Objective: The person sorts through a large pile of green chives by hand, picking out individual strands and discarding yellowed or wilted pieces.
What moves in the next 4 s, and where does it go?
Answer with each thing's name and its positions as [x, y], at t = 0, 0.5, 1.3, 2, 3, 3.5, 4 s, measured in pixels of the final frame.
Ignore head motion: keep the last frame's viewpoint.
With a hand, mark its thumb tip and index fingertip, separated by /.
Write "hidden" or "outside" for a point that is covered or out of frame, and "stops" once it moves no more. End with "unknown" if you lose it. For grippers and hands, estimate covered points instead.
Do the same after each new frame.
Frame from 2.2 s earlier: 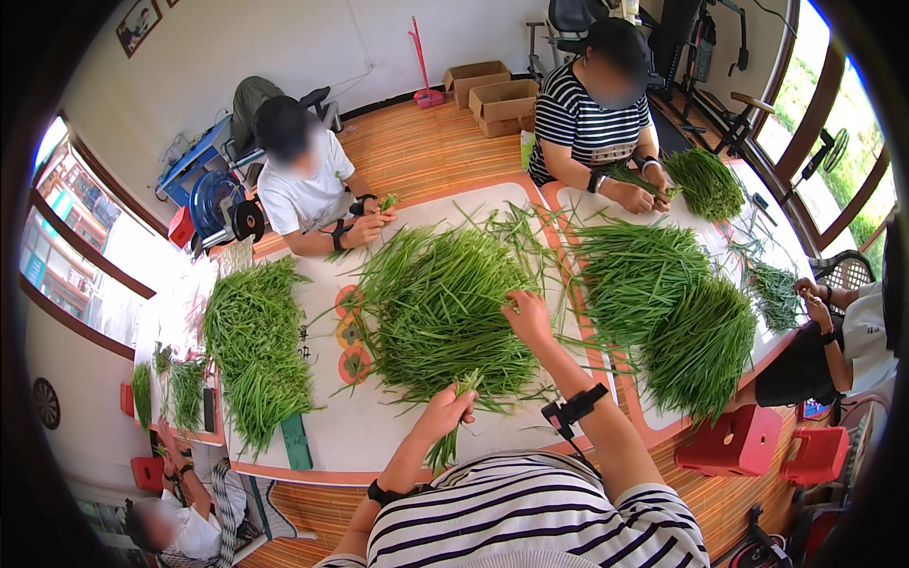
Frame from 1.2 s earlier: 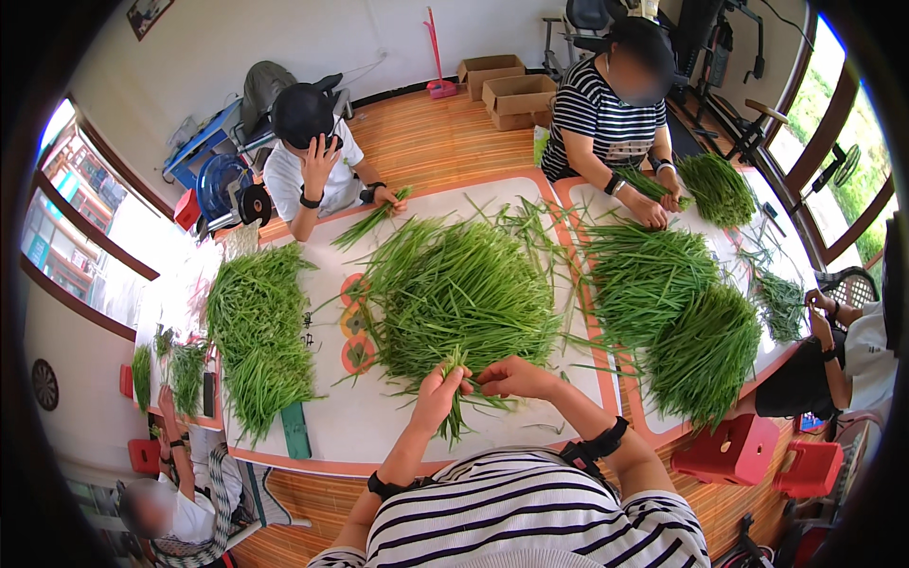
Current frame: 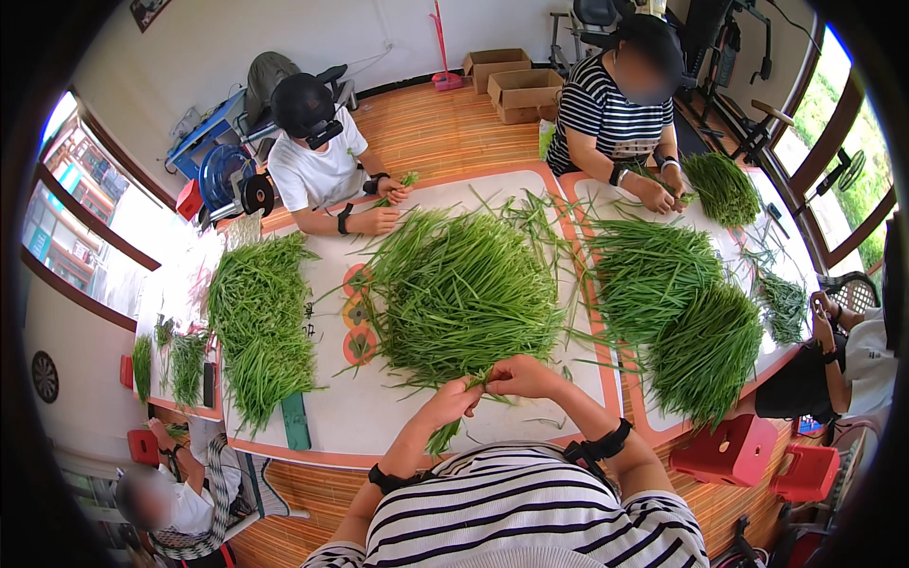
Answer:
thick bunch of green chives: [453, 419] [459, 411] [454, 386] [459, 405] [307, 384] [259, 372] hidden
left hand: [483, 385]/[481, 395] [481, 384]/[482, 390] [467, 367]/[468, 368] [477, 378]/[477, 384] [290, 385]/[287, 385] [268, 351]/[267, 342] [261, 359]/[248, 349]
right hand: [491, 387]/[493, 381] [528, 330]/[534, 322] [514, 362]/[518, 358] [487, 383]/[490, 374] [524, 383]/[532, 392] stops

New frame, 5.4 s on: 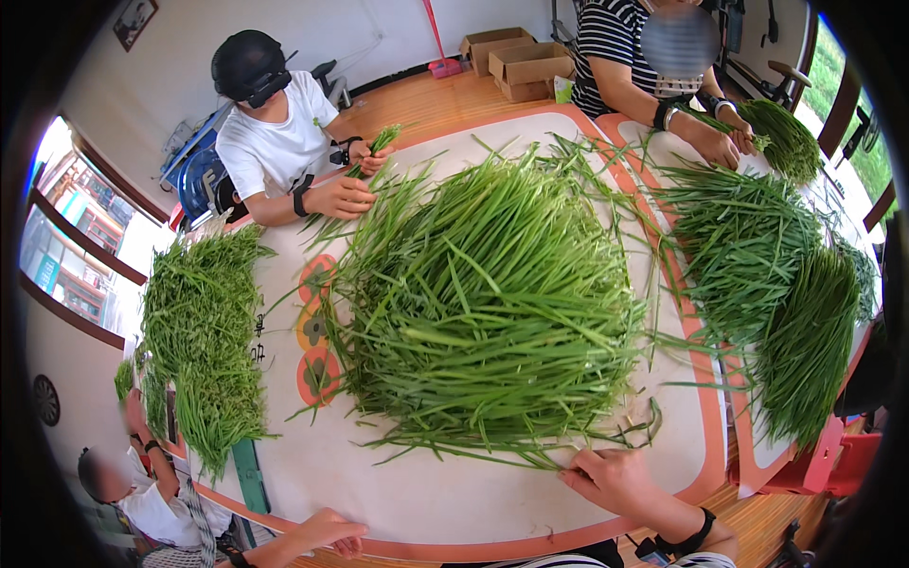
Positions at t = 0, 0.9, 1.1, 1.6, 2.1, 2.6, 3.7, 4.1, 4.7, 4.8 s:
thin bunch of green chives: hidden hidden hidden hidden hidden hidden hidden hidden [526, 373] [517, 350]
left hand: [365, 529]/[359, 546] [383, 545]/[394, 544] [436, 544]/[444, 545] [444, 532]/[453, 536] [452, 525]/[458, 528] [441, 534]/[440, 516] [484, 466]/[493, 409] [509, 382]/[510, 332] [524, 382]/[526, 362] [511, 372]/[514, 359]
right hand: [565, 475]/[584, 470] [638, 489]/[640, 497] [615, 501]/[619, 499] [600, 486]/[596, 489] [597, 486]/[595, 490] [589, 522]/[583, 510] [584, 318]/[584, 297] [547, 364]/[549, 347] [547, 370]/[555, 355] [564, 353]/[574, 339]

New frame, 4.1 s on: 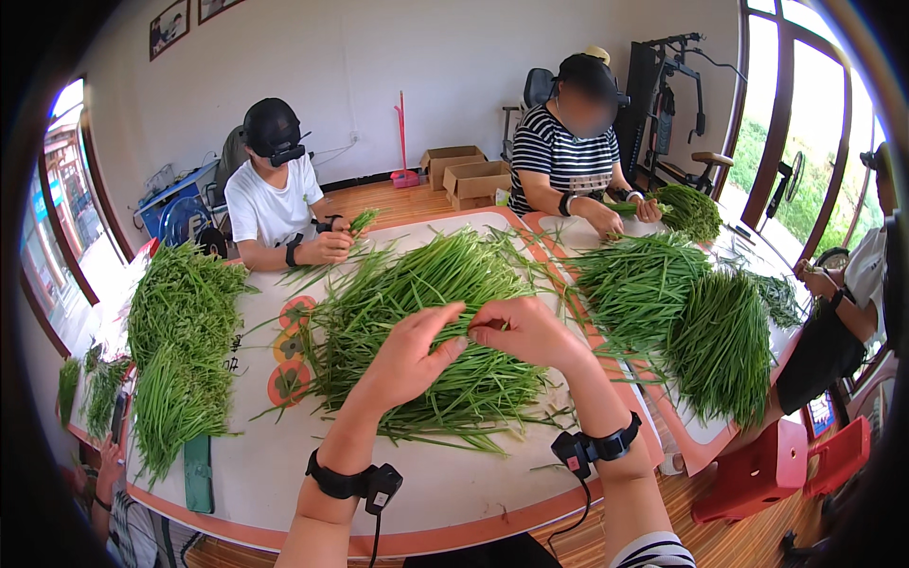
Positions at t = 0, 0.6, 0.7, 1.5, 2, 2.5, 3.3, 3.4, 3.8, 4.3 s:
thin bunch of green chives: hidden [467, 343] [460, 327] [465, 339] [419, 312] [423, 316] [445, 321] [440, 316] [444, 319] [460, 330]
left hand: [456, 335]/[456, 308] [466, 348]/[467, 340] [457, 340]/[459, 339] [459, 340]/[466, 341] [417, 312]/[427, 320] [423, 319]/[431, 325] [444, 325]/[451, 334] [440, 322]/[449, 331] [445, 325]/[452, 334] [458, 332]/[470, 339]
right hand: [481, 334]/[483, 329] [481, 335]/[487, 333] [492, 332]/[500, 329] [485, 332]/[488, 329] [480, 397]/[477, 396] [487, 399]/[485, 396] [484, 326]/[488, 318] [499, 309]/[506, 294] [472, 335]/[473, 327] [471, 318]/[473, 316]

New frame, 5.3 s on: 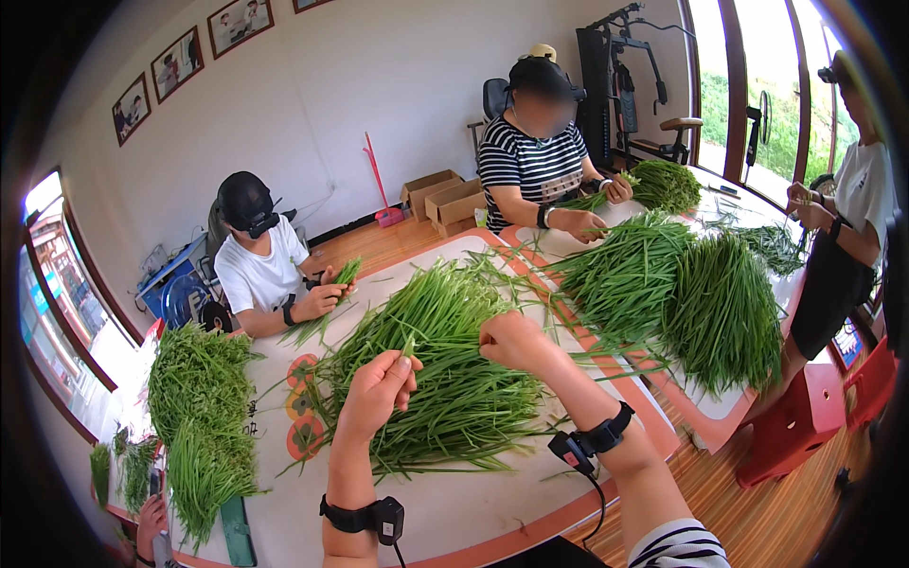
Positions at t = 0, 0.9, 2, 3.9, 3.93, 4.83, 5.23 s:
thin bunch of green chives: [408, 354] [411, 357] [399, 352] [384, 345] [387, 345] [416, 356] [427, 358]
left hand: [404, 358]/[415, 370] [415, 360]/[420, 367] [403, 356]/[416, 366] [387, 349]/[398, 346] [389, 350]/[398, 346] [420, 361]/[420, 365] [429, 359]/[432, 365]
right hand: [484, 348]/[487, 342] [458, 366]/[455, 359] [461, 375]/[465, 368] [445, 395]/[459, 389] [447, 391]/[458, 386] [454, 376]/[455, 370] [443, 377]/[450, 366]

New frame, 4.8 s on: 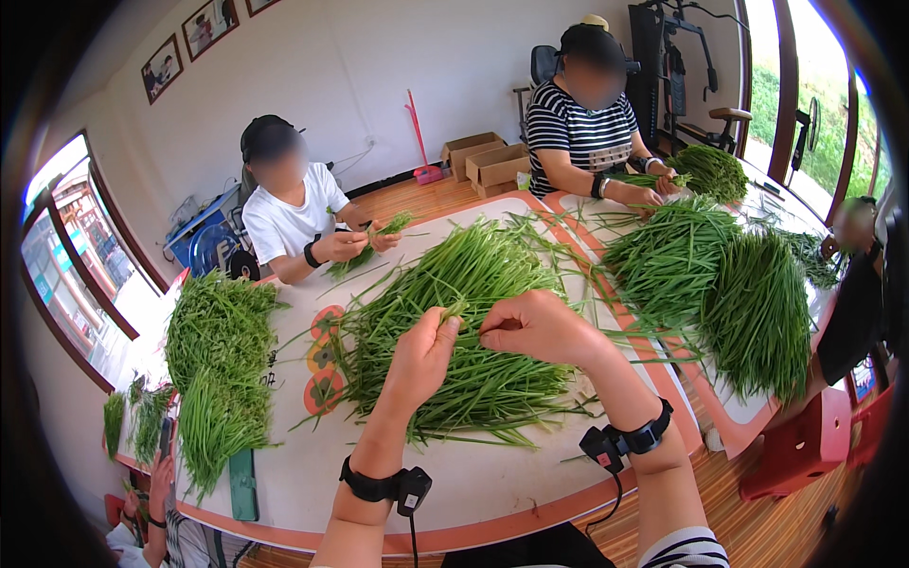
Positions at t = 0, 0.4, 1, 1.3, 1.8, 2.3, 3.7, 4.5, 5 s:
thin bunch of green chives: [450, 315] [462, 318] [465, 324] [450, 316] [456, 321] [445, 314] [448, 326] [460, 331] [462, 343]
left hand: [454, 320]/[453, 325] [464, 320]/[466, 326] [466, 333]/[469, 340] [453, 321]/[463, 333] [456, 327]/[462, 334] [450, 314]/[460, 323] [454, 318]/[466, 326] [465, 320]/[480, 327] [462, 317]/[483, 325]
right hand: [489, 340]/[490, 334] [477, 340]/[486, 330] [507, 305]/[508, 300] [553, 312]/[543, 310] [529, 312]/[528, 306] [498, 334]/[494, 323] [517, 322]/[530, 316] [479, 317]/[479, 314] [485, 311]/[485, 305]

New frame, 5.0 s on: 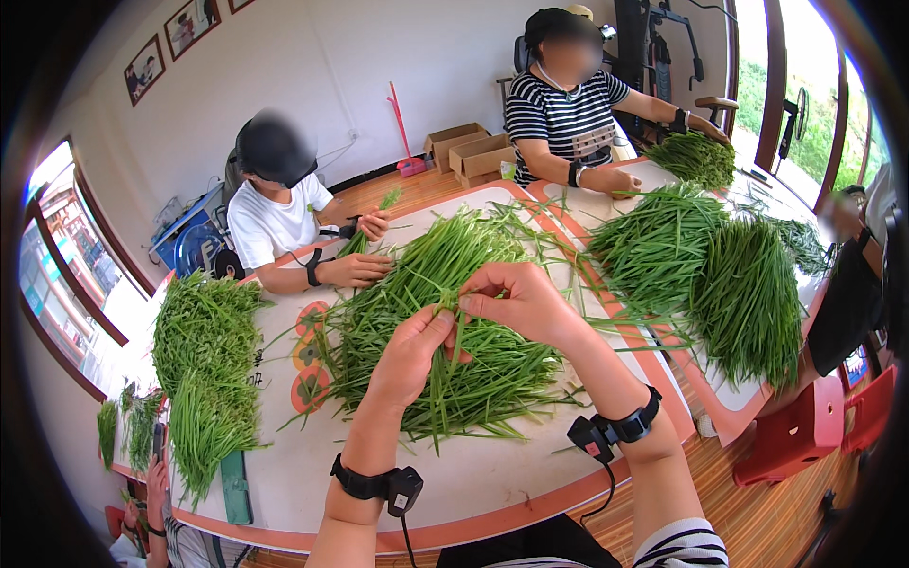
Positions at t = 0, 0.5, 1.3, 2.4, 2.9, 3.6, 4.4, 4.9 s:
thin bunch of green chives: [446, 335] [427, 333] [425, 358] [413, 342] [387, 450] [387, 458] [395, 452] [395, 461]
left hand: [445, 308]/[467, 317] [434, 303]/[449, 315] [424, 299]/[438, 316] [403, 296]/[425, 301] [369, 396]/[379, 402] [371, 405]/[380, 409] [376, 402]/[387, 406] [377, 405]/[390, 409]
right hand: [468, 302]/[469, 295] [472, 302]/[473, 291] [457, 331]/[450, 322] [488, 284]/[499, 291] [562, 307]/[565, 294] [593, 323]/[599, 319] [553, 259]/[574, 263] [604, 292]/[595, 266]

